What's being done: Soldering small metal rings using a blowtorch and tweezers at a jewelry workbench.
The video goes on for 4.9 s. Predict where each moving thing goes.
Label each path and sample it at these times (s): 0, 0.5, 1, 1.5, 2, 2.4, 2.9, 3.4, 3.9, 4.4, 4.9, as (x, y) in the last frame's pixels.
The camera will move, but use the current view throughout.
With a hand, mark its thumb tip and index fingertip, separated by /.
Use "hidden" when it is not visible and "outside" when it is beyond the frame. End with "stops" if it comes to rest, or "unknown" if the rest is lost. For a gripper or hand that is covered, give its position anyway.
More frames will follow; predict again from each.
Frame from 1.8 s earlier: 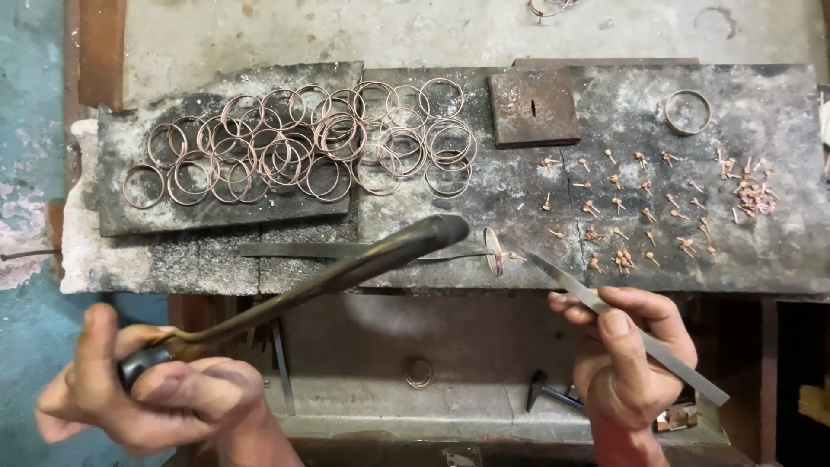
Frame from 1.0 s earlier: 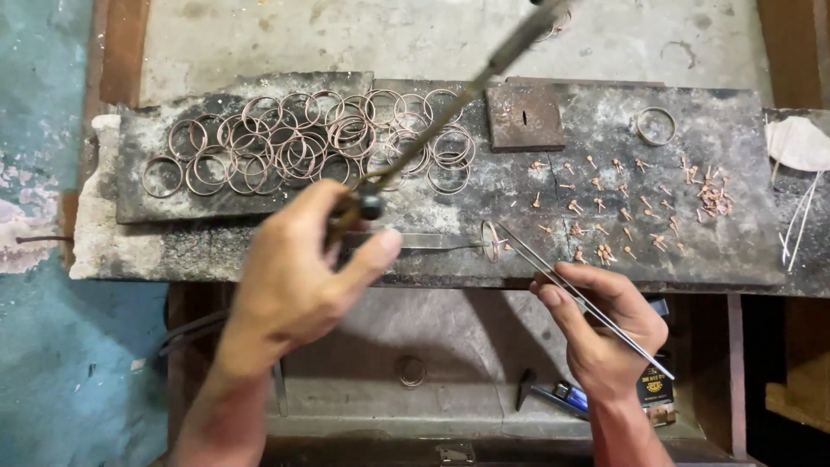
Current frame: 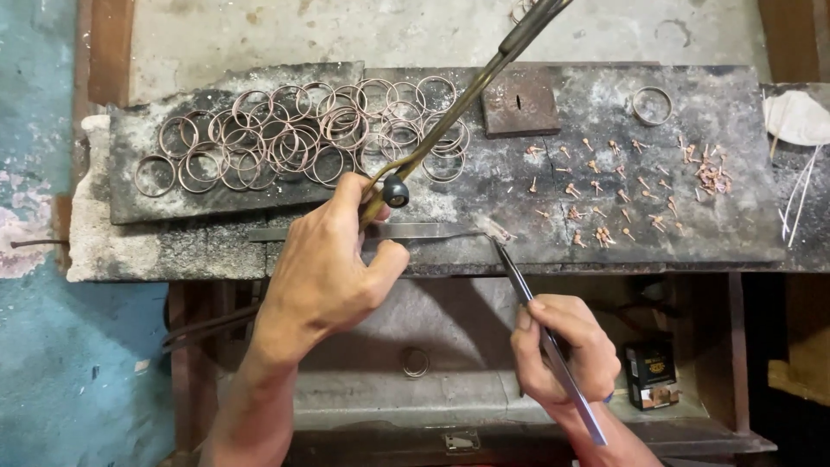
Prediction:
brass blowtorch: (454, 117) (466, 120) (455, 112) (479, 118) (399, 120) (364, 178) (382, 315) (372, 309) (233, 205) (239, 220) (253, 226)
long steel tweezers: (549, 340) (593, 288) (693, 315) (620, 313) (551, 366) (569, 351) (578, 339) (587, 343) (667, 270) (600, 269) (602, 277)
left hand: (389, 243)/(377, 223) (394, 246)/(382, 215) (395, 237)/(378, 228) (411, 240)/(390, 226) (377, 232)/(348, 231) (309, 304)/(254, 269) (302, 384)/(269, 352) (291, 381)/(257, 352) (162, 332)/(134, 313) (168, 327)/(158, 296) (180, 317)/(170, 288)
right hand: (532, 316)/(540, 309) (567, 272)/(563, 268) (641, 253)/(641, 253) (603, 293)/(606, 275) (526, 331)/(535, 324) (555, 336)/(564, 318) (561, 321)/(566, 307) (567, 324)/(575, 311) (633, 244)/(648, 231) (566, 245)/(580, 234) (570, 250)/(578, 245)

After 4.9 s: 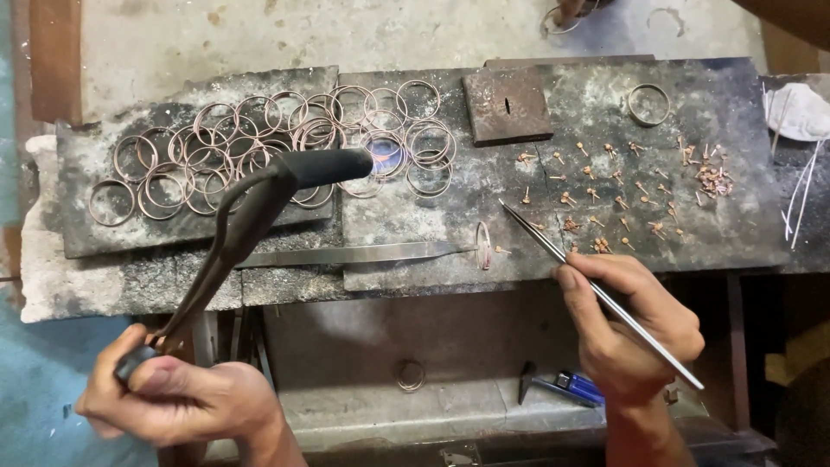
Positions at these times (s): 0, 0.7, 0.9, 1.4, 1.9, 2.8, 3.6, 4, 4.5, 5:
brass blowtorch: (220, 259) (229, 262) (231, 264) (281, 280) (311, 292) (332, 307) stops
long steel tweezers: (600, 293) (596, 327) (612, 316) (619, 325) (601, 345) (627, 305) stops
left hand: (136, 376)/(130, 335) (139, 380)/(133, 341) (140, 381)/(134, 341) (163, 373)/(108, 337) (161, 376)/(130, 317) (152, 392)/(120, 310) (164, 381)/(127, 300) stops
right hand: (566, 264)/(574, 260) (558, 309)/(567, 300) (562, 299)/(571, 286) (611, 337)/(618, 312) (571, 348)/(581, 331) (591, 300)/(602, 289) (586, 306)/(600, 289) stops

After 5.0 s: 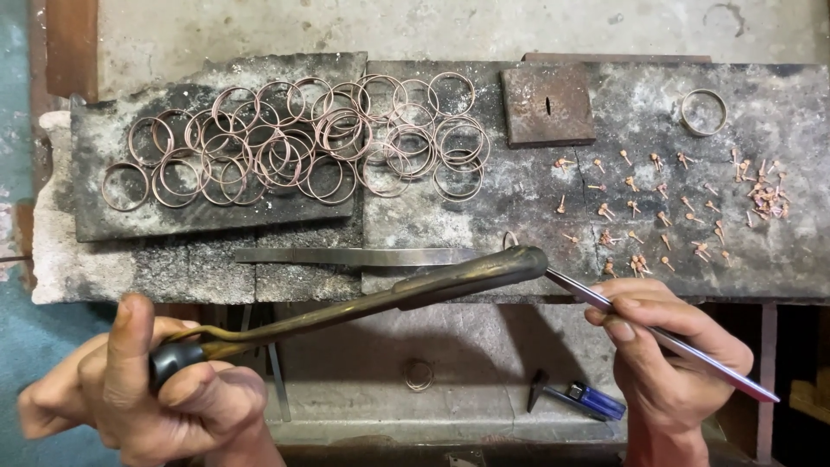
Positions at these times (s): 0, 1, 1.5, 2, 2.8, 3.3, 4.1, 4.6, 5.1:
brass blowtorch: (350, 310) (300, 258) (431, 115) (489, 130) (416, 135) (165, 199) (192, 258) (280, 301) (270, 292)
long steel tweezers: (659, 332) (659, 334) (630, 321) (626, 309) (654, 357) (659, 351) (617, 344) (609, 343) (586, 352)
left hand: (171, 389)/(131, 297) (162, 386)/(69, 292) (367, 275)/(327, 236) (411, 265)/(375, 243) (372, 288)/(314, 258) (198, 351)/(130, 316) (109, 446)/(84, 393) (131, 412)/(83, 365) (113, 407)/(87, 342)
right hand: (609, 326)/(625, 309) (648, 320)/(633, 306) (608, 303)/(592, 292) (593, 292)/(584, 283) (607, 332)/(631, 321) (608, 325)/(620, 311) (604, 335)/(603, 315) (590, 332)/(596, 311) (564, 340)/(572, 325)

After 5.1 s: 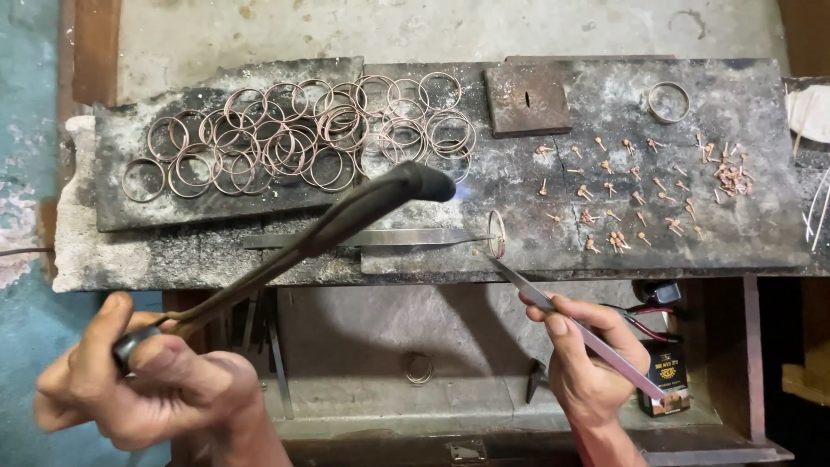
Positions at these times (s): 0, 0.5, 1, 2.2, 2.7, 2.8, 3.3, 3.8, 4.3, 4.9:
brass blowtorch: (279, 262) (326, 297) (346, 298) (353, 298) (356, 299) (355, 299) (359, 299) (348, 291) (350, 297) (354, 298)
long steel tweezers: (575, 327) (647, 346) (640, 363) (641, 300) (639, 302) (634, 300) (635, 298) (630, 302) stops
left hand: (142, 350)/(117, 302) (178, 374)/(137, 313) (186, 367)/(150, 291) (201, 367)/(157, 300) (197, 368)/(157, 292) (200, 368)/(158, 293) (198, 364)/(161, 290) (197, 364)/(154, 292) (200, 362)/(155, 292) (204, 360)/(159, 291)
right hand: (554, 317)/(561, 303) (612, 317)/(620, 299) (606, 354)/(613, 336) (612, 293)/(622, 279) (616, 300)/(624, 284) (611, 297)/(621, 281) (613, 297)/(621, 282) (603, 302)/(613, 286) stops

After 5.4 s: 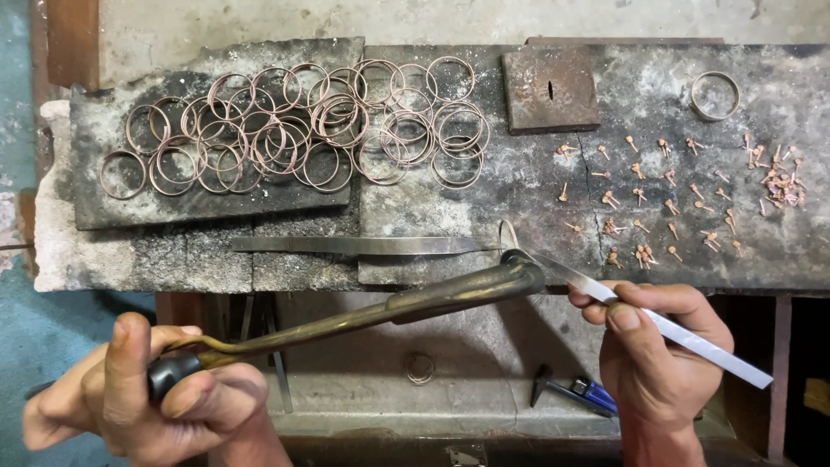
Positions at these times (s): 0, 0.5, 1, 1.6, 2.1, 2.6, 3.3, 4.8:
brass blowtorch: (348, 319) (345, 319) (349, 324) (350, 327) (351, 332) (350, 329) (350, 329) (308, 302)
left hand: (174, 397)/(125, 316) (167, 399)/(121, 318) (169, 403)/(123, 321) (165, 403)/(121, 319) (165, 406)/(122, 325) (170, 408)/(122, 324) (169, 409)/(123, 321) (136, 400)/(64, 334)

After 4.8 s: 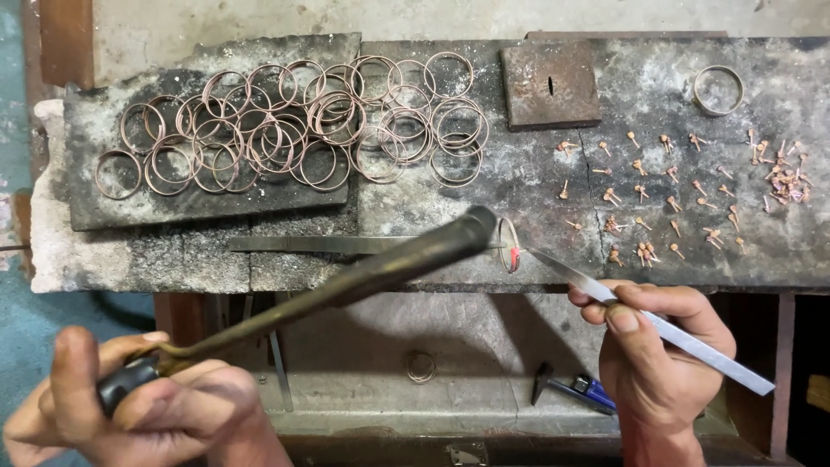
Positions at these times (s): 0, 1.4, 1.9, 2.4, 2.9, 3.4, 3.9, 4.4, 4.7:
brass blowtorch: (305, 302) (339, 319) (351, 328) (355, 325) (356, 324) (357, 324) (357, 325) (344, 320) (322, 307)
left hand: (130, 403)/(57, 337) (162, 411)/(104, 331) (165, 411)/(122, 326) (176, 409)/(132, 320) (176, 405)/(130, 321) (176, 404)/(129, 322) (179, 405)/(129, 322) (197, 391)/(187, 349) (144, 405)/(89, 331)
right hand: (619, 319)/(631, 298) (633, 322)/(641, 299) (628, 318)/(639, 299) (625, 321)/(637, 300) (625, 320)/(637, 299) (626, 320)/(638, 299) (626, 321)/(638, 300) (625, 321)/(637, 300) (649, 316)/(643, 295)

